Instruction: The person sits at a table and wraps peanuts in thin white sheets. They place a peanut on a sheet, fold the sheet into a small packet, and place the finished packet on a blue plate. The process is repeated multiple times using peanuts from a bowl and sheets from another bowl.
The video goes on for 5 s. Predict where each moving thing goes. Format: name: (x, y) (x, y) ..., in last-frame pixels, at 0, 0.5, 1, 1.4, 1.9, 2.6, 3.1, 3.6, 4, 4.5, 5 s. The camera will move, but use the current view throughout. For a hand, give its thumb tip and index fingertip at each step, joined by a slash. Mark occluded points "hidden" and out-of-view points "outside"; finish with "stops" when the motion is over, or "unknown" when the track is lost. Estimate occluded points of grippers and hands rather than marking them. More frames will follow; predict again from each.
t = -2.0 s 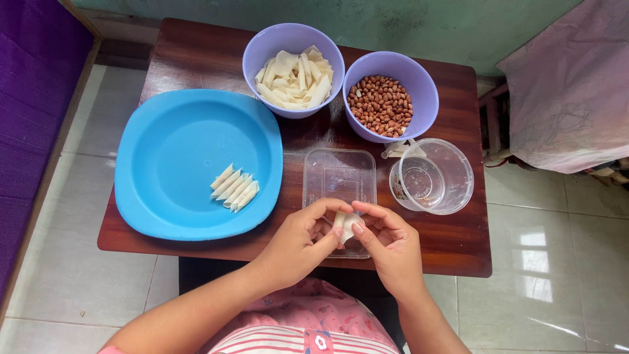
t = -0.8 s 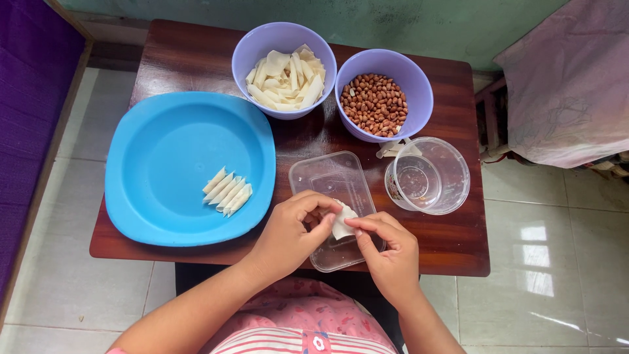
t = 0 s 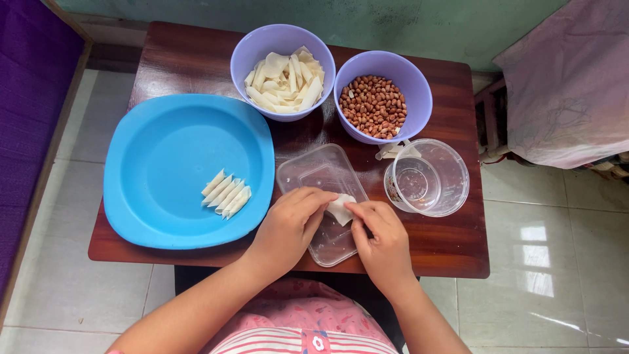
thin white wrapper sheet: (341, 208) (341, 217) (356, 209) (333, 220) (335, 217) (334, 220) (334, 218) (334, 219) (333, 214) stops
clear rectangular plastic lid: (325, 204) (322, 203) (334, 201) stops
left hand: (322, 207)/(336, 197) (321, 236)/(333, 232) (336, 224)/(341, 215) (344, 250)/(343, 242) (340, 241)/(340, 236) (324, 238)/(338, 229) (333, 241)/(338, 229) (323, 247)/(334, 233) (316, 241)/(335, 218) (320, 229)/(334, 215) (318, 228)/(329, 221)
right hand: (358, 218)/(346, 205) (358, 213)/(350, 194) (378, 219)/(381, 197) (347, 219)/(316, 192) (348, 236)/(338, 224) (333, 252)/(331, 246) (334, 252)/(338, 237) (339, 244)/(336, 232) (330, 241)/(328, 233) (329, 236)/(329, 230) (331, 232)/(329, 229)

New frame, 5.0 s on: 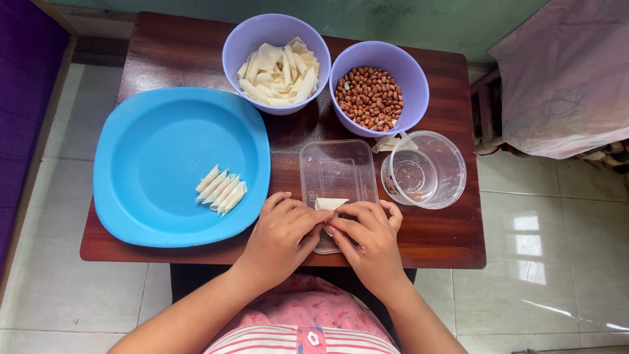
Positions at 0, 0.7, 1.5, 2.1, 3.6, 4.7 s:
right hand: (330, 226)/(329, 223) (330, 226)/(326, 223) (327, 222)/(327, 215) (331, 222)/(329, 218) (330, 218)/(330, 210) (332, 214)/(332, 212)

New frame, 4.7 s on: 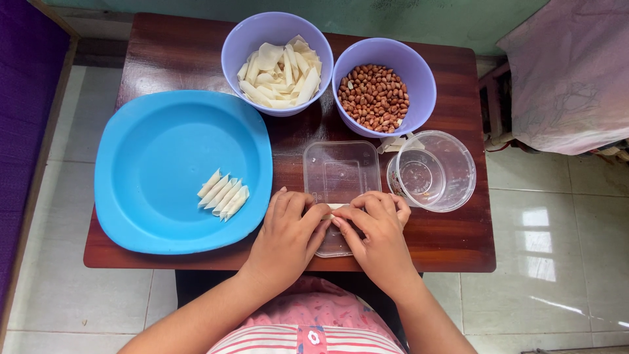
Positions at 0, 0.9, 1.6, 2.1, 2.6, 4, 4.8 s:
thin white wrapper sheet: (335, 207) (333, 209) (332, 209) (328, 205) (331, 208) (334, 216) (332, 221)
right hand: (336, 219)/(335, 216) (334, 220)/(336, 216) (334, 217)/(336, 214) (336, 214)/(328, 203) (333, 220)/(333, 215) (335, 219)/(332, 215) (341, 229)/(338, 218)

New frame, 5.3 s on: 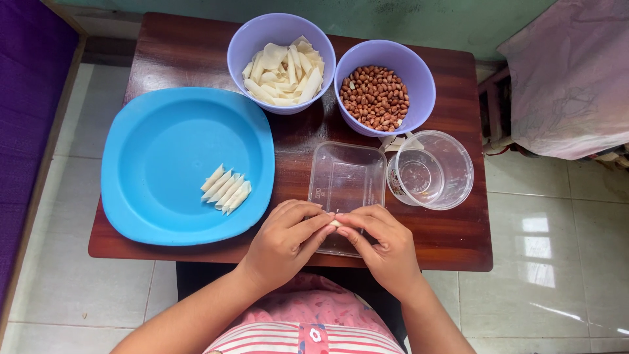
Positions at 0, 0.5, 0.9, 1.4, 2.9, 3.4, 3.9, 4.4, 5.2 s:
thin white wrapper sheet: (335, 223) (299, 228) (217, 208) (194, 177) (201, 177) (208, 174) stops
thin white wrapper sheet: hidden hidden hidden hidden hidden hidden hidden (283, 64) (345, 217)
left hand: (332, 227)/(331, 217) (291, 235)/(290, 229) (208, 214)/(210, 208) (184, 179)/(188, 173) (184, 178)/(186, 173) (184, 175)/(185, 165) (255, 80)/(258, 93) (270, 73)/(254, 45) (342, 221)/(347, 201)
right hand: (341, 230)/(337, 217) (306, 233)/(297, 222) (219, 209)/(213, 208) (191, 174)/(190, 172) (199, 164)/(198, 162) (210, 160)/(195, 151) (286, 75)/(303, 81) (290, 77)/(304, 86) (351, 230)/(350, 214)

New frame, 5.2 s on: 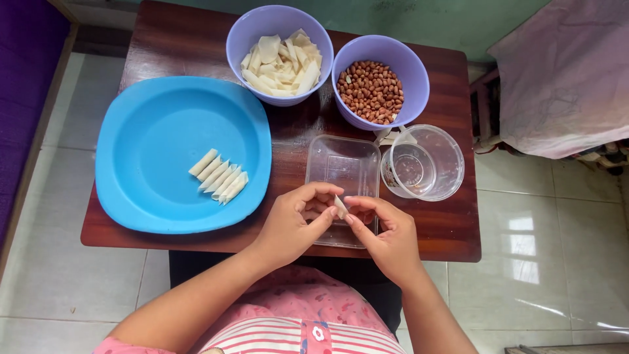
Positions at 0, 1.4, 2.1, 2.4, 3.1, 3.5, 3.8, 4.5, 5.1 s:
thin white wrapper sheet: (340, 206) (341, 210) (347, 209) (342, 204) (342, 209) (338, 201) (334, 186) stops
clear rectangular plastic lid: (341, 192) (341, 192) (341, 192) (341, 192) (337, 189) (338, 186) (337, 186) (330, 179) (332, 177)
left hand: (338, 209)/(343, 190) (334, 216)/(340, 181) (335, 217)/(345, 212) (332, 212)/(345, 204) (330, 210)/(343, 200) (333, 216)/(339, 198) (320, 211)/(327, 190) (325, 207)/(332, 179) (322, 202)/(330, 188)
right hand: (346, 218)/(345, 203) (351, 216)/(336, 209) (360, 207)/(359, 190) (355, 212)/(348, 201) (349, 226)/(344, 226) (347, 223)/(340, 216) (335, 223)/(327, 199) (330, 234)/(327, 198) (332, 229)/(329, 206)

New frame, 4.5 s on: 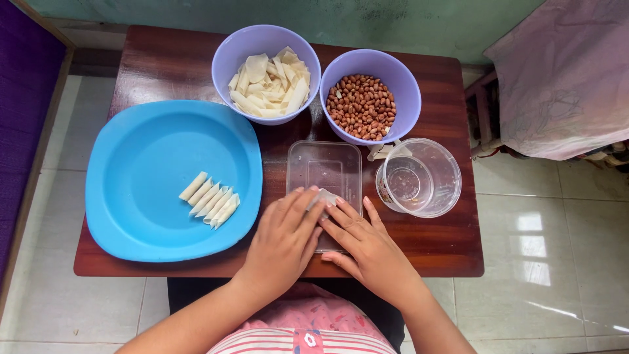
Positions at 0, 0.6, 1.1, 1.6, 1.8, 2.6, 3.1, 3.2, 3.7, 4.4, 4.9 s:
thin white wrapper sheet: (324, 201) (324, 205) (325, 209) (325, 206) (327, 208) (327, 208) (328, 206) (327, 206) (326, 211) (321, 214) (319, 213)
reddish-brown peanut: hidden hidden hidden hidden hidden hidden hidden (361, 112) (330, 221) (319, 215) (320, 221)
left hand: (318, 228)/(323, 200) (315, 223)/(322, 208) (315, 225)/(323, 210) (316, 226)/(326, 213) (316, 226)/(325, 215) (315, 227)/(326, 215) (316, 225)/(326, 214) (319, 225)/(324, 215) (321, 231)/(323, 209) (313, 229)/(322, 194) (314, 230)/(319, 192)
right hand: (324, 256)/(319, 218) (325, 251)/(321, 228) (396, 103)/(387, 101) (374, 104)/(366, 112) (380, 112)/(374, 116) (358, 114)/(354, 122) (354, 119)/(349, 114) (357, 111)/(355, 107) (337, 234)/(326, 218) (329, 224)/(324, 219) (325, 227)/(318, 221)

